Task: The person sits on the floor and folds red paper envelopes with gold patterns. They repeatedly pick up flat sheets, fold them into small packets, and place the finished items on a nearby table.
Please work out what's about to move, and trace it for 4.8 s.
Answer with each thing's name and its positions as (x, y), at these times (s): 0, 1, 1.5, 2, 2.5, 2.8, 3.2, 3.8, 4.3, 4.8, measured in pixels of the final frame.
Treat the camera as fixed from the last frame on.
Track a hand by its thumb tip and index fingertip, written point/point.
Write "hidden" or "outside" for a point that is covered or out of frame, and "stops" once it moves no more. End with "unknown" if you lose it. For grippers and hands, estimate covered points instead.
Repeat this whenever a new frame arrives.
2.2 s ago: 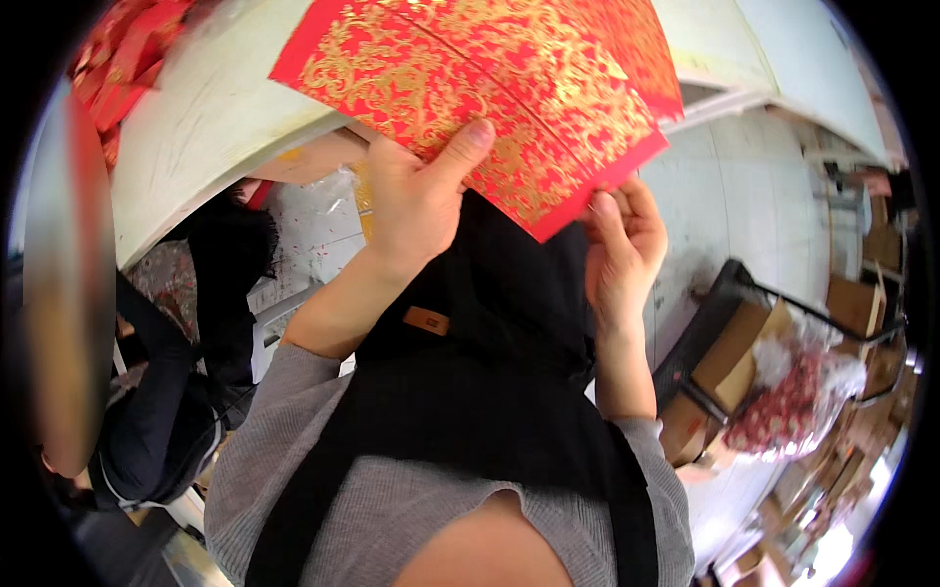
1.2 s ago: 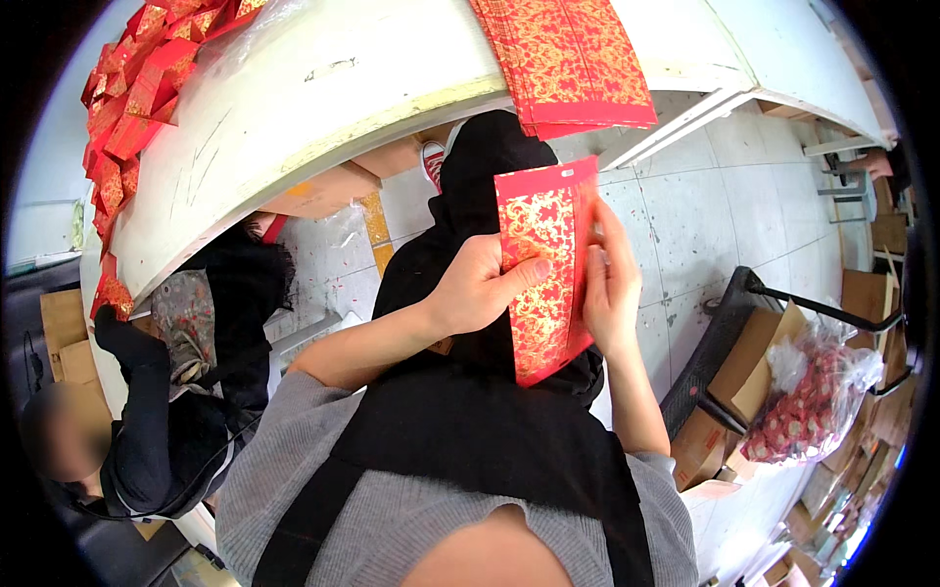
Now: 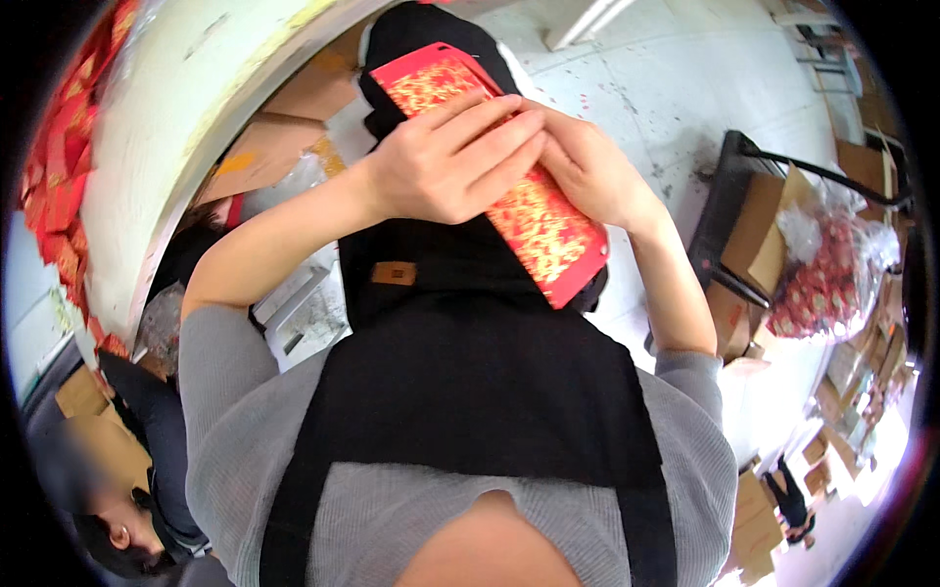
red paper envelope with gold pattern: (507, 191) (502, 178) (509, 149) (512, 162) (533, 179) (531, 198) (512, 209) (510, 213) (508, 225) (517, 221)
left hand: (501, 164)/(531, 135) (480, 213)/(529, 179) (472, 231)/(502, 181) (514, 233)/(507, 217) (508, 264)/(518, 251) (510, 162)/(522, 135) (529, 141)/(527, 138) (536, 141)/(522, 144) (544, 158)/(540, 158) (545, 157)/(529, 161)
right hand: (530, 139)/(507, 103) (513, 154)/(524, 105) (497, 137)/(516, 91) (529, 185)/(569, 117) (544, 247)/(550, 243) (525, 224)/(517, 215) (534, 223)/(512, 203) (512, 208)/(484, 167) (513, 245)/(476, 199) (512, 267)/(483, 230)

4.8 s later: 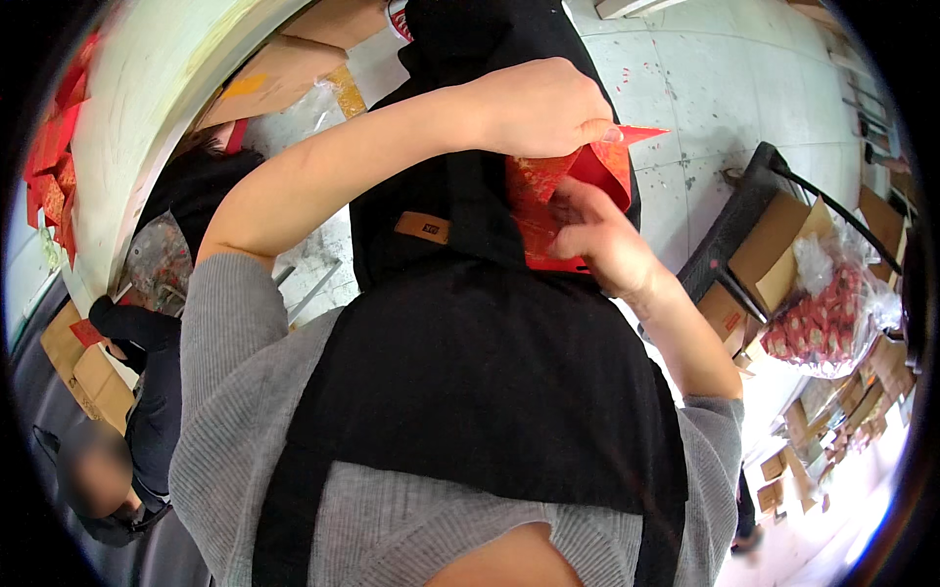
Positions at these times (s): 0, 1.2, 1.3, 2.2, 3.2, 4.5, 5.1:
red paper envelope with gold pattern: (566, 194) (588, 220) (586, 220) (483, 129) hidden hidden hidden
red paper envelope with gold pattern: hidden hidden hidden hidden hidden outside (525, 15)
left hand: (609, 132)/(587, 131) (549, 170)/(603, 154) (550, 168)/(604, 159) (427, 77)/(424, 81) unknown
right hand: (553, 243)/(525, 195) (617, 275)/(639, 190) (604, 255)/(671, 160) (582, 99)/(545, 68) unknown

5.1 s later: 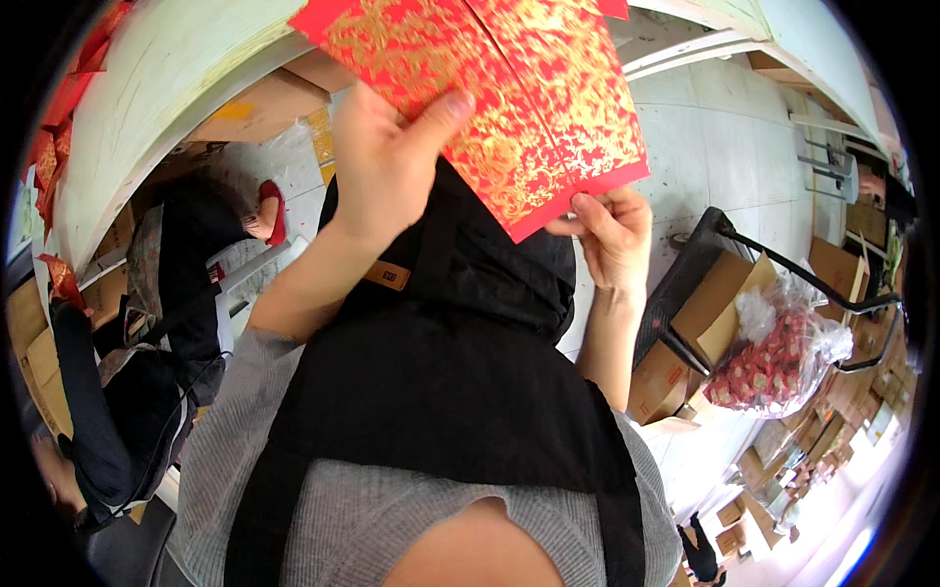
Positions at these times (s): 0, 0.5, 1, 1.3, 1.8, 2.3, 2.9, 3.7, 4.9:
red paper envelope with gold pattern: (492, 95) (537, 185) (549, 202) (553, 194) (565, 193) (510, 220) (534, 182) (532, 224) (495, 249)
left hand: (465, 92)/(457, 59) (507, 176)/(555, 117) (519, 189)/(561, 156) (529, 176)/(570, 145) (564, 194)/(581, 137) (489, 270)/(494, 250) (500, 255)/(533, 226) (497, 284)/(483, 263) (544, 186)/(551, 172)
right hand: (584, 198)/(579, 179) (654, 140)/(639, 116) (634, 163)/(622, 145) (666, 164)/(668, 154) (588, 192)/(604, 159) (549, 212)/(546, 171) (570, 178)/(606, 128) (553, 233)/(619, 162) (480, 225)/(477, 192)

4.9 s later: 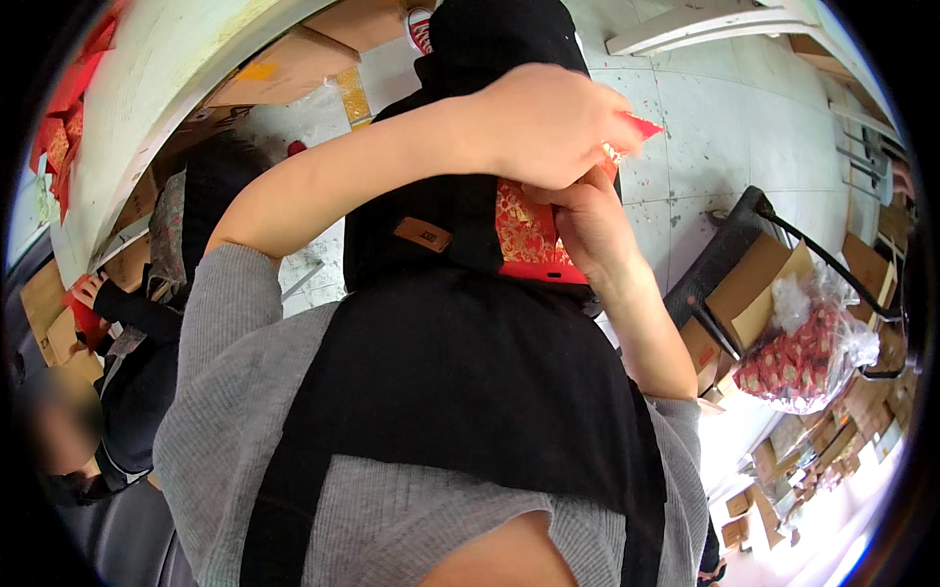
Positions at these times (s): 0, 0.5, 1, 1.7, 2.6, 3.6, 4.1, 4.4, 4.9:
red paper envelope with gold pattern: (546, 208) (552, 195) (540, 196) (555, 207) (593, 197) (586, 178) (608, 253) (606, 230) (566, 259)
left hand: (599, 145)/(606, 131) (600, 108)/(590, 103) (590, 121)/(608, 120) (538, 192)/(598, 149) (573, 212)/(612, 176) (558, 126)/(605, 78) (610, 198)/(642, 137) (604, 165)/(639, 112) (544, 239)/(576, 186)
right hand: (528, 182)/(524, 147) (542, 185)/(525, 168) (558, 250)/(523, 161) (537, 254)/(536, 209) (585, 203)/(610, 178) (638, 165)/(657, 118) (624, 153)/(645, 150) (641, 145)/(664, 134) (588, 308)/(617, 203)

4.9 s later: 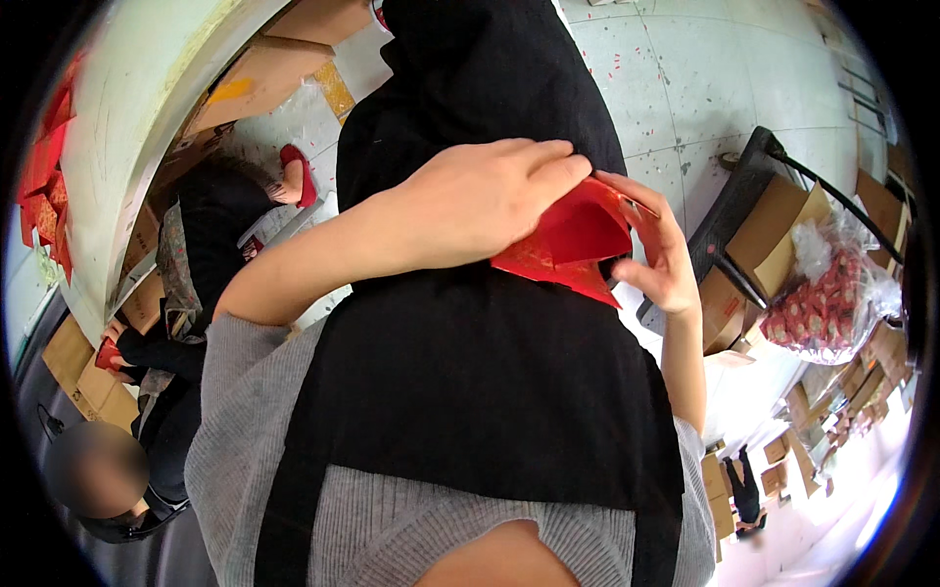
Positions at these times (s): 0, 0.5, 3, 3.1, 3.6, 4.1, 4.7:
red paper envelope with gold pattern: (573, 235) (570, 208) hidden hidden hidden hidden hidden
left hand: (544, 222)/(571, 160) (534, 227)/(540, 130) unknown
right hand: (601, 286)/(619, 171) (592, 307)/(644, 178) unknown

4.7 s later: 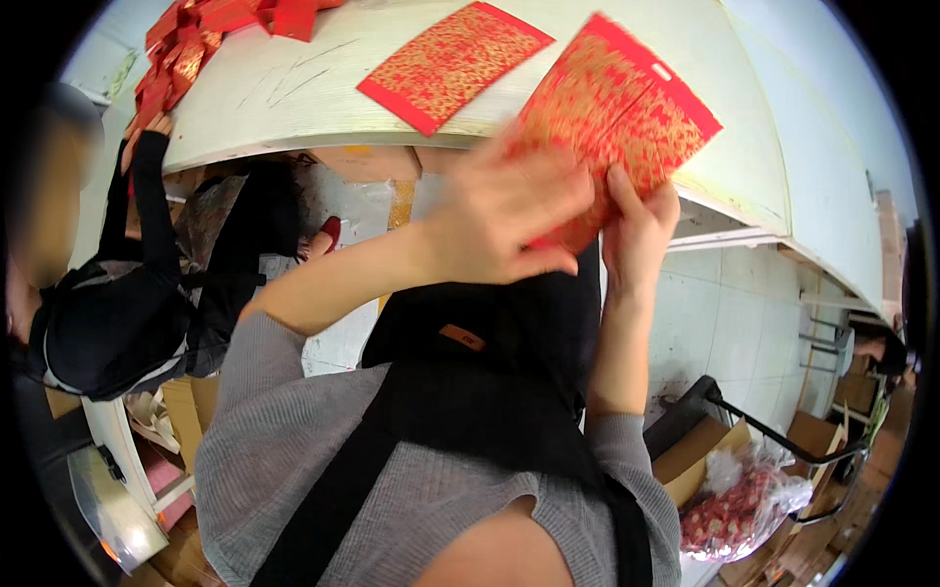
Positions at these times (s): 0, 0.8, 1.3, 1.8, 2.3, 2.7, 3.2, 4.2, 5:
red paper envelope with gold pattern: (614, 129) (578, 211) (588, 285) (574, 300) (565, 288) (548, 303) (566, 323) (550, 349) (559, 340)
left hand: (560, 238)/(567, 197) (557, 163)/(559, 137) (590, 289)/(602, 240) (557, 314)/(581, 280) (545, 333)/(582, 313) (529, 358)/(521, 335) (521, 375)/(527, 334) (557, 301)/(586, 288) (596, 296)/(613, 297)
right hand: (614, 167)/(618, 142) (631, 280)/(650, 244) (602, 277)/(622, 240) (594, 308)/(603, 262) (602, 290)/(604, 252) (584, 316)/(616, 270) (593, 331)/(642, 275) (512, 338)/(513, 320) (541, 338)/(540, 319)

